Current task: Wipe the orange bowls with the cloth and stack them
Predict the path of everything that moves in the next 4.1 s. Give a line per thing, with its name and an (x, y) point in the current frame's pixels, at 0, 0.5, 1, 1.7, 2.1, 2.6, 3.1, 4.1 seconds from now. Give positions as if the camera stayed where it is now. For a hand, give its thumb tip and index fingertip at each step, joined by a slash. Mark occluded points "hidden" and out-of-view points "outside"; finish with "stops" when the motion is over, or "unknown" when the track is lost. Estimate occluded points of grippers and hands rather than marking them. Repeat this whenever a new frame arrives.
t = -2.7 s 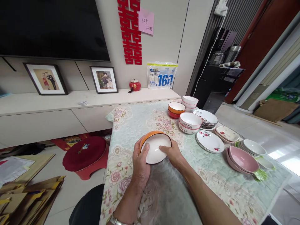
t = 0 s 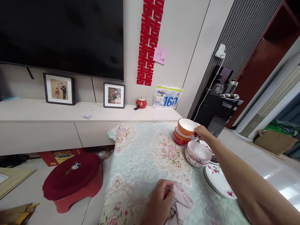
pale pink cloth: (180, 204) (181, 200) (181, 198) outside outside stops
left hand: (172, 193)/(176, 187) (172, 193)/(175, 187) (172, 192)/(175, 187) (177, 199)/(176, 184) outside/(189, 218) outside/(166, 193) (158, 223)/(165, 193) (157, 224)/(165, 190)
right hand: (189, 129)/(191, 130) (186, 129)/(188, 130) (186, 129)/(189, 129) (184, 215)/(177, 205) (200, 217)/(194, 220) outside/(195, 206) outside/(220, 201) outside/(216, 199)

